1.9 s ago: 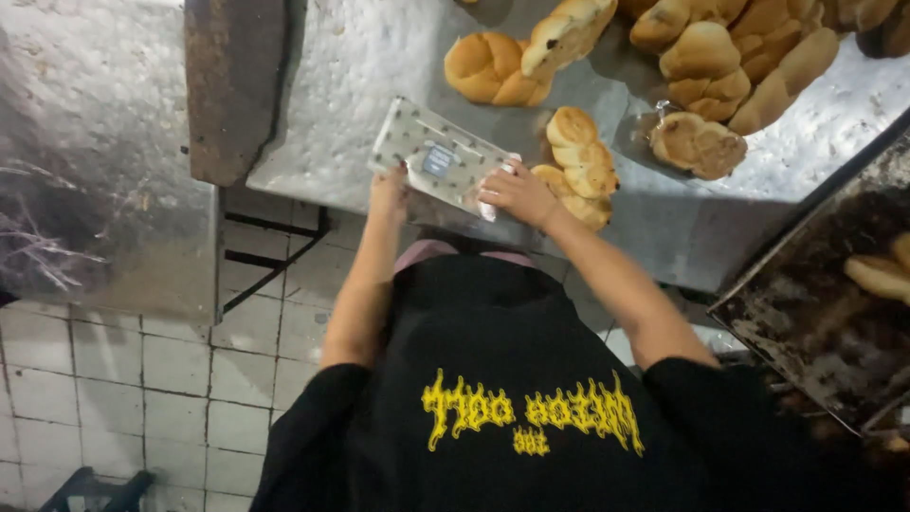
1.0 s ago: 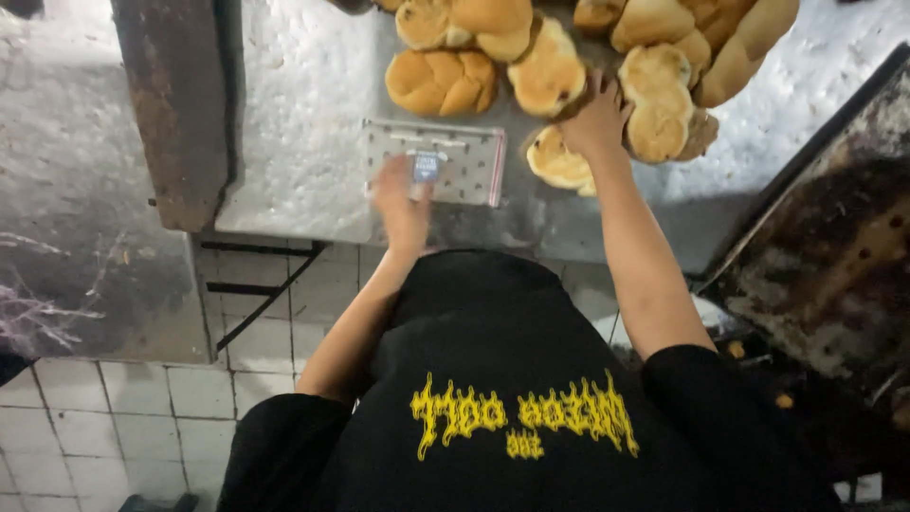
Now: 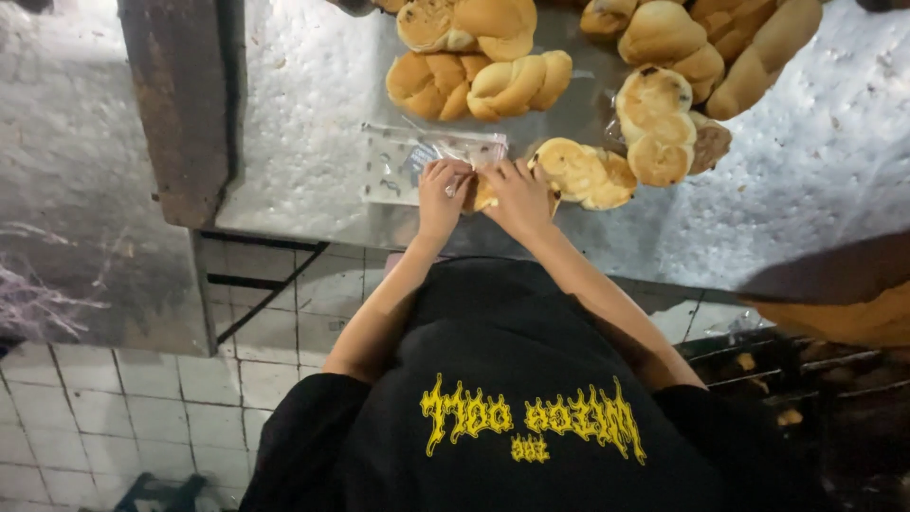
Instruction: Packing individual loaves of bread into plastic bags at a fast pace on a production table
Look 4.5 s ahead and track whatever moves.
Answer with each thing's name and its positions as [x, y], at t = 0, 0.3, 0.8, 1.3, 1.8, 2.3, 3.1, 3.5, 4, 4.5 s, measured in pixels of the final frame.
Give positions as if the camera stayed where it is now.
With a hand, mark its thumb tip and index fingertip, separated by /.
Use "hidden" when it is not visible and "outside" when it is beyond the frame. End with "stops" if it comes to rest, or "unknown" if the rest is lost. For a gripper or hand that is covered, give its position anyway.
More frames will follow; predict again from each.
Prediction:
braided bread loaf: [505, 193] [503, 182] [515, 184] [498, 186] [461, 155] [421, 130] [420, 134] [442, 115] [431, 94] [289, 145]
clear plastic bag: [434, 159] [451, 141] [462, 122] [448, 118] [423, 85] [397, 70] [424, 66] [427, 76] [425, 69] [311, 140]
left hand: [471, 179]/[470, 176] [472, 176]/[478, 173] [485, 174]/[479, 177] [487, 161]/[465, 139] [445, 134]/[462, 122] [396, 114]/[429, 105] [407, 110]/[453, 118] [462, 124]/[459, 99] [489, 136]/[481, 114] [269, 140]/[282, 127]
right hand: [486, 208]/[488, 169] [486, 200]/[492, 154] [499, 181]/[522, 150] [489, 185]/[513, 147] [464, 167]/[504, 116] [422, 153]/[450, 100] [449, 157]/[449, 124] [459, 168]/[489, 120] [475, 152]/[498, 112] [472, 143]/[490, 80]

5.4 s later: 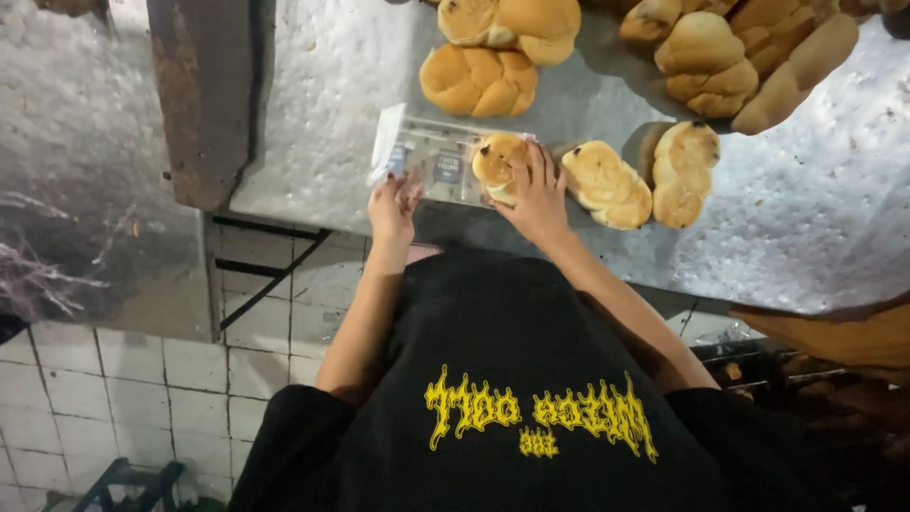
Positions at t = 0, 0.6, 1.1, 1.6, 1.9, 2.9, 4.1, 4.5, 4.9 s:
braided bread loaf: [508, 168] [511, 161] [501, 161] [509, 173] [491, 176] [477, 141] [491, 117] [496, 119] [439, 98]
clear plastic bag: [398, 154] [417, 153] [412, 158] [431, 164] [452, 119] [448, 106] [487, 84] [486, 83] [418, 73]
left hand: [394, 175]/[396, 180] [452, 171]/[455, 158] [452, 160]/[459, 153] [472, 170]/[470, 169] [466, 171]/[436, 153] [473, 133]/[472, 117] [476, 154]/[464, 143] [488, 171]/[490, 168] [444, 101]/[452, 87]
right hand: [493, 203]/[512, 165] [489, 186]/[516, 152] [482, 180]/[483, 145] [485, 185]/[490, 153] [483, 176]/[494, 146] [481, 178]/[514, 143] [493, 143]/[524, 126] [499, 139]/[531, 120] [471, 163]/[501, 125]

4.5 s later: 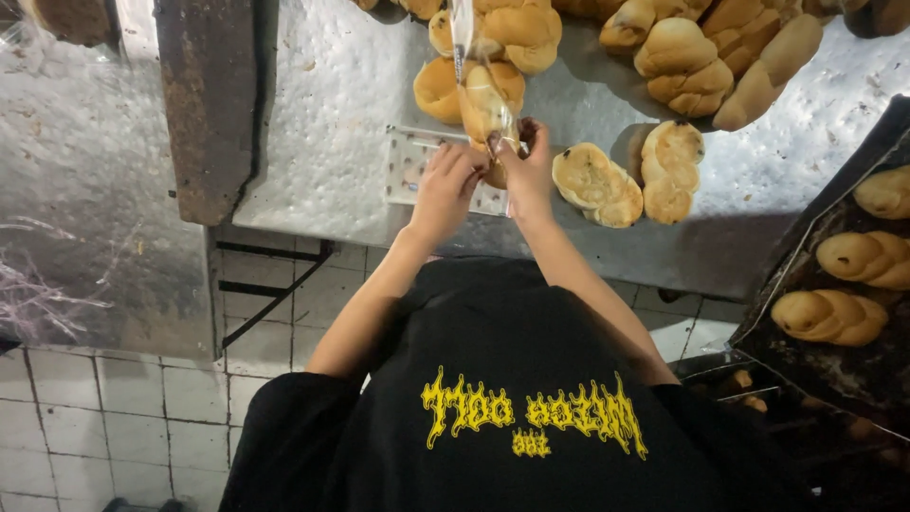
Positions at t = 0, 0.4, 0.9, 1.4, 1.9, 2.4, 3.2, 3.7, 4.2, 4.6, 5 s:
stack of printed plastic bags: [424, 169] [424, 169] [424, 169] [424, 169] [424, 169] [453, 171] [424, 171] [382, 164] [371, 164] stops
braided bread loaf: [489, 121] [434, 102] [432, 116] [408, 122] [145, 39] hidden hidden hidden hidden hidden hidden
clear plastic bag: [478, 85] [414, 77] [435, 116] [408, 128] [123, 35] hidden hidden hidden hidden hidden hidden
braided bread loaf: hidden hidden [544, 84] [544, 84] [534, 87] [550, 100] [528, 192] [504, 194] [494, 205] [474, 179] [448, 167]
clear plastic bag: hidden hidden hidden hidden hidden hidden hidden hidden [392, 167] [390, 160] [406, 119]
left hand: [484, 167]/[486, 165] [439, 104]/[447, 94] [450, 151]/[472, 163] [415, 142]/[424, 167] [82, 12]/[119, 3] [414, 165]/[392, 158] [379, 162]/[363, 158] [341, 156]/[306, 137] [438, 171]/[432, 168] [425, 168]/[424, 168] [416, 153]/[375, 142]
right hand: [493, 138]/[522, 121] [467, 157]/[493, 119] [487, 131]/[492, 114] [425, 111]/[430, 105] [510, 71]/[551, 47] [540, 93]/[579, 92] [537, 205]/[552, 186] [492, 222]/[516, 193] [469, 213]/[497, 168] [453, 199]/[447, 160] [437, 166]/[445, 127]

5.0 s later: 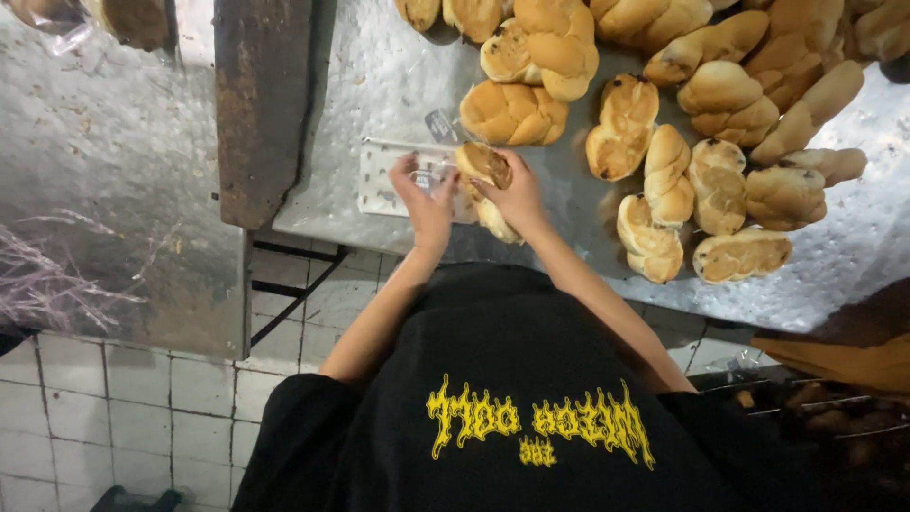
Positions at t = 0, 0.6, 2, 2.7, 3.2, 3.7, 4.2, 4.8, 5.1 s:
braided bread loaf: [489, 188] [479, 152] [392, 142] hidden hidden hidden hidden hidden hidden
clear plastic bag: [452, 139] [455, 134] [384, 143] hidden hidden hidden hidden hidden hidden
braided bread loaf: [513, 114] [513, 114] [513, 114] [526, 127] [532, 170] [502, 193] [465, 153] [482, 126] [478, 104]
clear plastic bag: hidden hidden hidden hidden [433, 180] [412, 186] [405, 75] [456, 81] [451, 79]
left hand: [461, 174]/[422, 160] [466, 136]/[477, 128] [339, 130]/[345, 155] [464, 187]/[460, 166] [463, 185]/[459, 181] [472, 198]/[468, 186] [452, 122]/[448, 112] [499, 132]/[484, 115] [482, 106]/[480, 92]
right hand: [477, 185]/[488, 149] [492, 181]/[511, 153] [478, 138]/[479, 120] [523, 159]/[551, 115] [507, 178]/[543, 132] [473, 197]/[474, 158] [458, 184]/[504, 118] [491, 161]/[508, 131] [483, 148]/[509, 112]

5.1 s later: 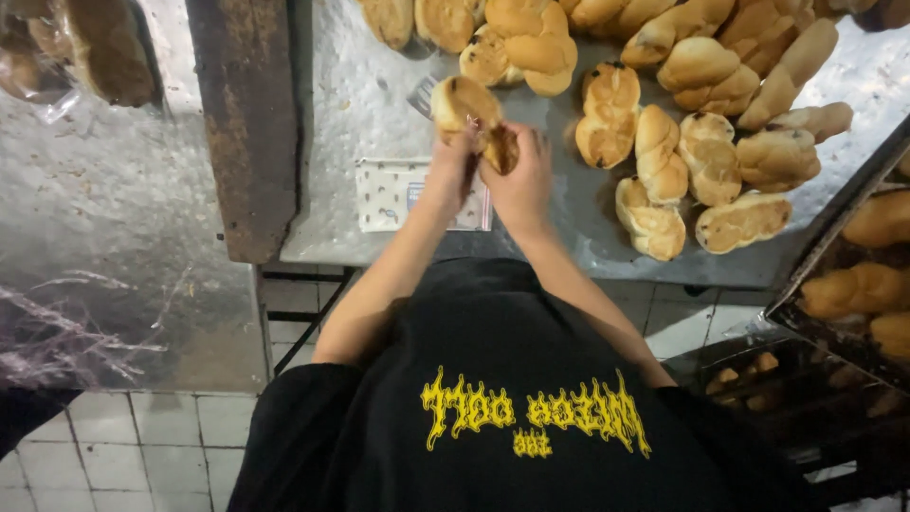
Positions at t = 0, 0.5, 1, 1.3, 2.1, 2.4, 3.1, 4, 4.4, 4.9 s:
braided bread loaf: [473, 122] [465, 115] [451, 122] [468, 133] [474, 144] [488, 134] [502, 153] hidden hidden hidden
clear plastic bag: [445, 102] [447, 95] [442, 112] [459, 109] [472, 129] [484, 118] [489, 150] hidden hidden hidden
braided bread loaf: [535, 41] [535, 41] [535, 41] [535, 41] [535, 41] [535, 41] [535, 41] [535, 58] [521, 162] [545, 179]
left hand: [478, 123]/[473, 109] [472, 112]/[462, 102] [467, 134]/[454, 118] [483, 167]/[460, 133] [483, 171]/[479, 158] [470, 152]/[471, 151] [478, 143]/[479, 144] [436, 187]/[442, 176] [464, 201]/[465, 189] [466, 199]/[465, 193]
right hand: [485, 164]/[505, 127] [471, 170]/[501, 119] [475, 152]/[499, 112] [492, 133]/[490, 129] [489, 146]/[486, 136] [507, 139]/[512, 138] [529, 133]/[540, 122] [535, 106]/[561, 76] [504, 203]/[534, 153] [517, 189]/[531, 149]

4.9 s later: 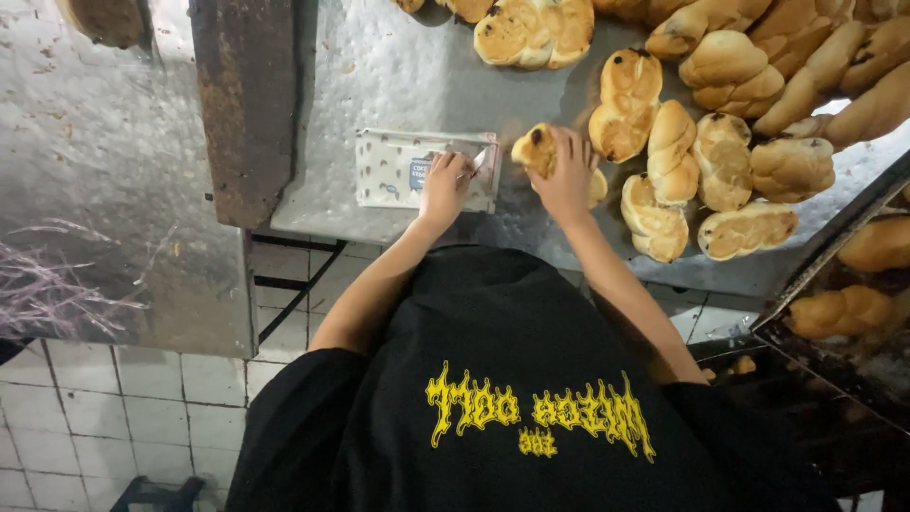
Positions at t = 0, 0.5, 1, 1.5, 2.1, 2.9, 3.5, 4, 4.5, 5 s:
braided bread loaf: [556, 165] [511, 183] [495, 181] [505, 165] [490, 146] [494, 113] [482, 91] [462, 111] [457, 123] hidden
clear plastic bag: [429, 168] [428, 166] [460, 91] [456, 72] [438, 89] [474, 78] [462, 67] [456, 105] [453, 121] hidden
left hand: [471, 178]/[470, 171] [465, 187]/[468, 178] [478, 142]/[455, 119] [480, 122]/[487, 109] [468, 93]/[480, 91] [496, 104]/[495, 86] [508, 115]/[508, 100] [487, 131]/[487, 131] [433, 149]/[426, 103] [208, 43]/[201, 22]
right hand: [524, 172]/[544, 132] [483, 202]/[483, 149] [475, 172]/[502, 138] [489, 160]/[526, 105] [489, 137]/[526, 89] [499, 131]/[533, 109] [512, 133]/[536, 107] [511, 132]/[524, 111] [488, 135]/[494, 127] [468, 124]/[480, 61]

